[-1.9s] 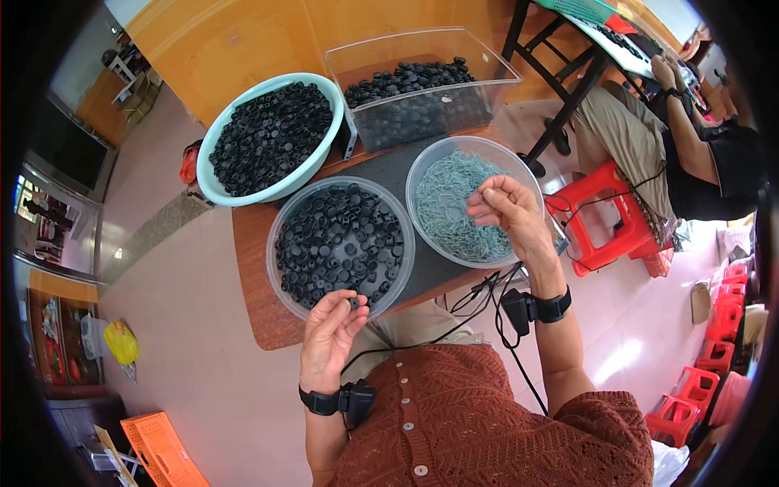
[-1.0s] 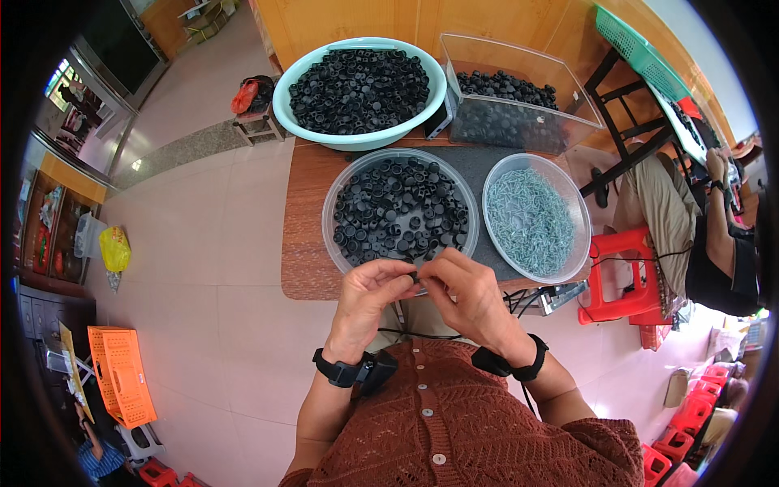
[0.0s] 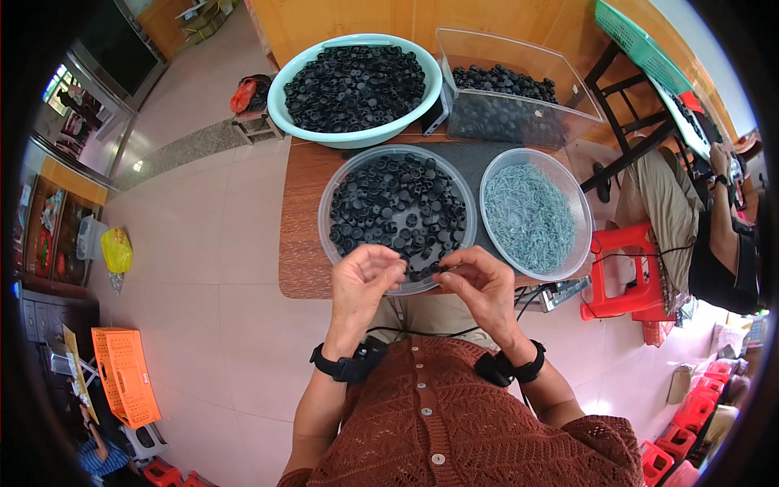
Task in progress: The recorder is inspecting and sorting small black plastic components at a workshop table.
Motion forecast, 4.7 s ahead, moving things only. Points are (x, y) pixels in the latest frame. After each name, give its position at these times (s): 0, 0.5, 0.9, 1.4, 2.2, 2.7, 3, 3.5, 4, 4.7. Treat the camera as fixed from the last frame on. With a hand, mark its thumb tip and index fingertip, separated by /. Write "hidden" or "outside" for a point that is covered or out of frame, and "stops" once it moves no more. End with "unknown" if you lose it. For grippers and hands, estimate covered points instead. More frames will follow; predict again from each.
small black plastic insert: (439, 270) (463, 260) (462, 259) (449, 261) (428, 264) (427, 265) (433, 272) (436, 278) (438, 282) (436, 286)
round black plastic cap: hidden (404, 257) (405, 250) (418, 259) (423, 264) (425, 265) (430, 272) (432, 277) (434, 281) (434, 286)
left hand: (403, 268)/(400, 259) (408, 262)/(402, 254) (403, 255)/(402, 247) (407, 256)/(417, 244) (412, 262)/(423, 249) (417, 264)/(426, 251) (419, 272)/(429, 256) (421, 280)/(430, 261) (422, 284)/(430, 264) (426, 289)/(433, 272)
right hand: (442, 277)/(444, 267) (460, 269)/(461, 257) (460, 266)/(462, 252) (452, 272)/(451, 255) (441, 273)/(439, 262) (436, 274)/(437, 264) (434, 285)/(445, 273) (442, 292)/(448, 282) (448, 298)/(449, 290) (445, 303)/(447, 292)

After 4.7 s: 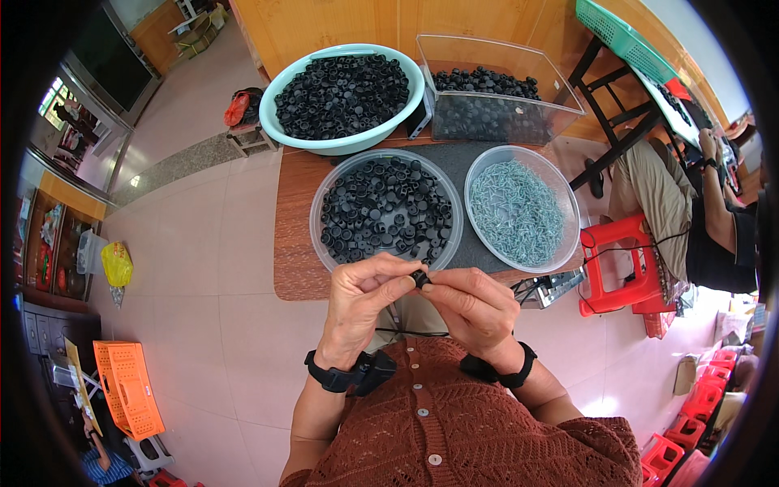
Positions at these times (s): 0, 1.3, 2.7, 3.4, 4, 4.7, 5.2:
thin metal pin: hidden hidden hidden hidden hidden (512, 206) (479, 240)
left hand: (411, 283)/(417, 266) (412, 270)/(421, 254) (375, 246)/(375, 241) (394, 235)/(389, 231) (364, 244)/(362, 240) (271, 265)/(268, 254) (399, 256)/(395, 245)
right hand: (432, 296)/(431, 284) (421, 286)/(420, 262) (606, 394)/(588, 403) (528, 210)/(528, 206) (515, 209)/(506, 201) (517, 203)/(515, 196) (485, 242)/(488, 229)

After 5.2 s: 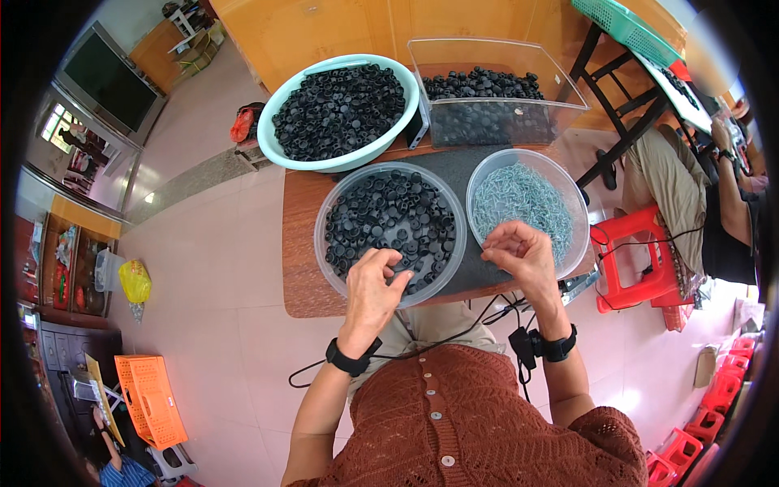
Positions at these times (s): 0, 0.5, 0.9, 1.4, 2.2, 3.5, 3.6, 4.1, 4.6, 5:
thin metal pin: (483, 251) (480, 250) (479, 249) (466, 244) (411, 275) hidden hidden hidden hidden hidden
small black plastic insert: hidden (408, 249) (404, 244) (383, 243) (406, 279) (415, 304) (417, 300) (450, 272) (454, 267) (434, 278)
round black plastic cap: hidden hidden hidden hidden hidden hidden hidden hidden (405, 257) (407, 283)
left hand: (404, 271)/(399, 259) (415, 253)/(411, 241) (400, 250)/(400, 239) (377, 245)/(382, 234) (402, 286)/(403, 271) (408, 306)/(414, 296) (408, 301)/(412, 293) (411, 264)/(404, 255) (407, 264)/(400, 247) (394, 284)/(407, 268)
right hand: (489, 253)/(491, 240) (485, 257)/(481, 245) (486, 256)/(481, 245) (474, 252)/(466, 237) (424, 280)/(417, 273) (422, 310)/(426, 304) (421, 310)/(427, 302) (450, 281)/(454, 270) (458, 271)/(457, 260) (442, 286)/(438, 270)

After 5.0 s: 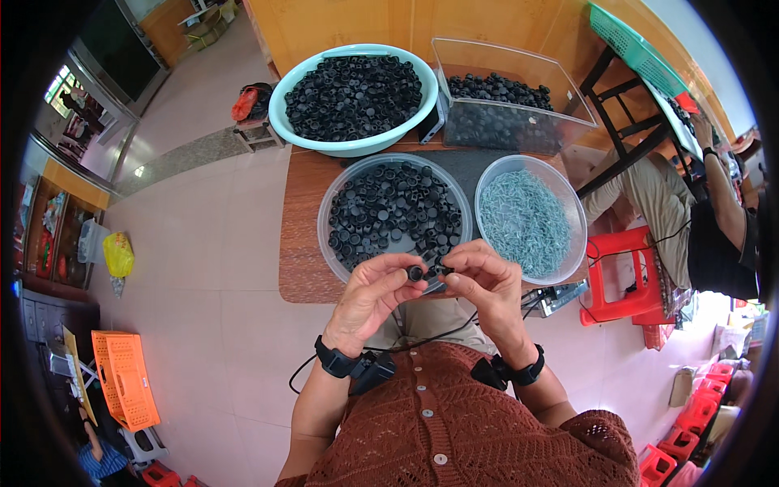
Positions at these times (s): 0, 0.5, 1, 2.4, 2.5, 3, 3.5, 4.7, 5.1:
small black plastic insert: (443, 270) (423, 275) (422, 273) (429, 285) (429, 286) (431, 285) (429, 283) (423, 284) (421, 286)
round black plastic cap: (415, 273) (417, 273) (418, 273) (426, 285) (426, 285) (428, 285) (424, 282) (418, 283) (418, 286)
left hand: (403, 272)/(416, 258) (405, 273)/(415, 260) (408, 274)/(416, 260) (412, 285)/(421, 269) (413, 286)/(422, 270) (415, 286)/(423, 271) (415, 290)/(421, 269) (409, 289)/(412, 272) (410, 293)/(414, 278)
right hand: (450, 278)/(448, 262) (431, 286)/(432, 273) (430, 283)/(432, 272) (438, 296)/(439, 286) (440, 296)/(443, 287) (434, 299)/(443, 285) (432, 296)/(438, 281) (427, 295)/(431, 281) (425, 296)/(431, 284)

